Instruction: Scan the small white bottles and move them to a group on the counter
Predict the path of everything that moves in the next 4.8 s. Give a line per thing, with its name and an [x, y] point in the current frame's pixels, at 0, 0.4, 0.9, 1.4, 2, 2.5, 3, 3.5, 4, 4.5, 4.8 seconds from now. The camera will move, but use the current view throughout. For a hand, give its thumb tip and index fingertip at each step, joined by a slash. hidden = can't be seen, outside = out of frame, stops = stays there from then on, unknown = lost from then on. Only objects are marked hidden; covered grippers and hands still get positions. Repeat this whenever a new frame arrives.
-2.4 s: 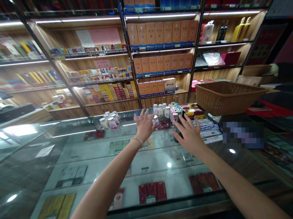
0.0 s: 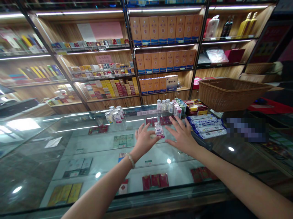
small white bottle with pink label: [159, 130] [162, 132] [161, 131] [160, 130] [164, 135] [164, 139] [165, 131] [164, 132] [163, 131] [164, 131] [167, 130]
black handheld barcode scanner: [201, 142] [201, 142] [201, 142] [201, 142] [201, 142] [201, 142] [201, 142] [201, 142] [191, 130] [189, 128] [195, 123]
left hand: [160, 137]/[158, 135] [162, 139]/[160, 138] [166, 139]/[161, 138] [164, 137]/[160, 140] [165, 139]/[164, 139] [164, 140]/[165, 142] [162, 138]/[159, 127] [160, 136]/[157, 130] [159, 135]/[157, 129] [160, 135]/[158, 129] [162, 135]/[160, 128]
right hand: [165, 139]/[166, 127] [164, 141]/[165, 127] [164, 140]/[164, 127] [163, 142]/[165, 125] [167, 138]/[167, 126] [169, 136]/[167, 130] [172, 132]/[173, 127] [174, 133]/[173, 117] [188, 138]/[191, 129] [188, 135]/[189, 131] [192, 130]/[193, 125]

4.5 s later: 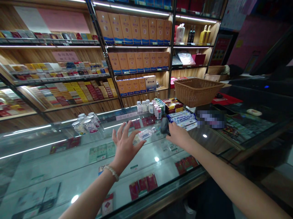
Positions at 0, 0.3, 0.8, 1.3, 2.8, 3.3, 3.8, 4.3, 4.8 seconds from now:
small white bottle with pink label: [146, 134] [148, 134] [158, 124] [162, 123] [155, 120] [149, 124] [149, 124] [148, 124] [145, 124]
black handheld barcode scanner: [168, 128] [173, 123] [192, 135] [190, 146] [187, 124] [172, 129] [170, 129] [163, 132] [163, 132]
left hand: [142, 140]/[140, 134] [145, 139]/[142, 133] [155, 130]/[151, 125] [159, 128]/[155, 123] [153, 126]/[148, 121] [147, 130]/[142, 125] [146, 131]/[142, 126] [146, 131]/[141, 126] [143, 130]/[138, 125]
right hand: [169, 135]/[169, 130] [172, 129]/[172, 124] [179, 140]/[184, 144] [180, 152]/[183, 156] [184, 132]/[184, 126] [171, 135]/[170, 129] [168, 135]/[169, 129] [164, 135]/[168, 124] [150, 120]/[153, 117]

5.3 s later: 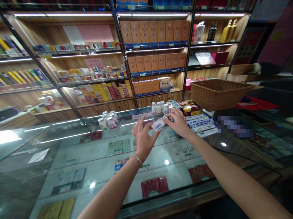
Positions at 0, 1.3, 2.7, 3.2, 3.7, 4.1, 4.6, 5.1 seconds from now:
small white bottle with pink label: [159, 124] [160, 133] [159, 124] [159, 124] [157, 123] [147, 123] [124, 131] [111, 137]
left hand: [158, 130]/[153, 125] [159, 144]/[158, 133] [156, 131]/[155, 129] [156, 132]/[155, 129] [154, 131]/[153, 128] [143, 131]/[143, 128] [121, 139]/[120, 137] [108, 145]/[108, 142]
right hand: [162, 119]/[164, 119] [161, 131]/[158, 126] [162, 124]/[162, 124] [162, 124]/[162, 124] [160, 124]/[160, 124] [150, 124]/[149, 124] [129, 134]/[127, 132] [115, 140]/[114, 139]

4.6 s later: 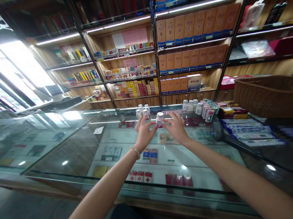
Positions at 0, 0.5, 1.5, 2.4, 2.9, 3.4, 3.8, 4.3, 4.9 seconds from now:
small white bottle with pink label: [160, 120] [147, 124] [145, 120] [144, 119] stops
left hand: [157, 127]/[156, 125] [144, 130]/[144, 128] [142, 125]/[143, 124] [136, 127]/[142, 124] stops
right hand: [164, 123]/[162, 122] [150, 127]/[149, 126] [148, 123]/[148, 122] [149, 125]/[146, 125] [149, 125]/[146, 123] stops

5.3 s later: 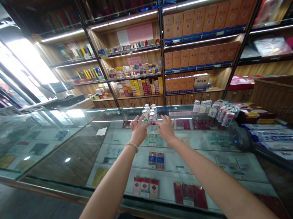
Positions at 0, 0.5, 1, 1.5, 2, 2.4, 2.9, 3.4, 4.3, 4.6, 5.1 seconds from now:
left hand: [143, 130]/[150, 124] [151, 128]/[146, 115] [150, 124]/[146, 113] [162, 126]/[162, 115] [183, 130]/[181, 119] [193, 132]/[192, 121] [203, 133]/[205, 121] [196, 108]/[190, 101] [196, 106]/[192, 102] [197, 107]/[190, 102] [196, 111]/[190, 110]
right hand: [160, 126]/[156, 124] [156, 122]/[158, 112] [160, 120]/[162, 111] [183, 121]/[183, 112] [211, 124]/[207, 114] [221, 128]/[216, 118] [224, 128]/[219, 120] [226, 125]/[221, 118] [228, 124]/[223, 116] stops

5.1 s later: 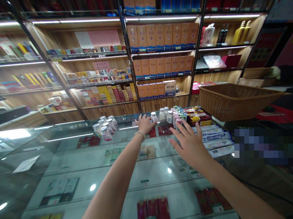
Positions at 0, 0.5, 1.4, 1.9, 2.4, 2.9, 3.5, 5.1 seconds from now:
small white bottle with pale pink label: [154, 118] [151, 138] [153, 145] [154, 147] [158, 152] [161, 148] [160, 149] [160, 143]
left hand: [156, 123]/[152, 121] [154, 145]/[150, 140] [156, 155]/[154, 150] [156, 155]/[154, 153] [161, 162]/[157, 158] [154, 153]/[158, 149] [160, 161]/[163, 154] [158, 153]/[158, 148]
right hand: [171, 138]/[170, 130] [168, 145]/[168, 137] [165, 149]/[163, 137] [159, 160]/[158, 138] [158, 164]/[159, 141] [161, 157]/[166, 136] [161, 158]/[165, 136] [168, 157]/[166, 125]

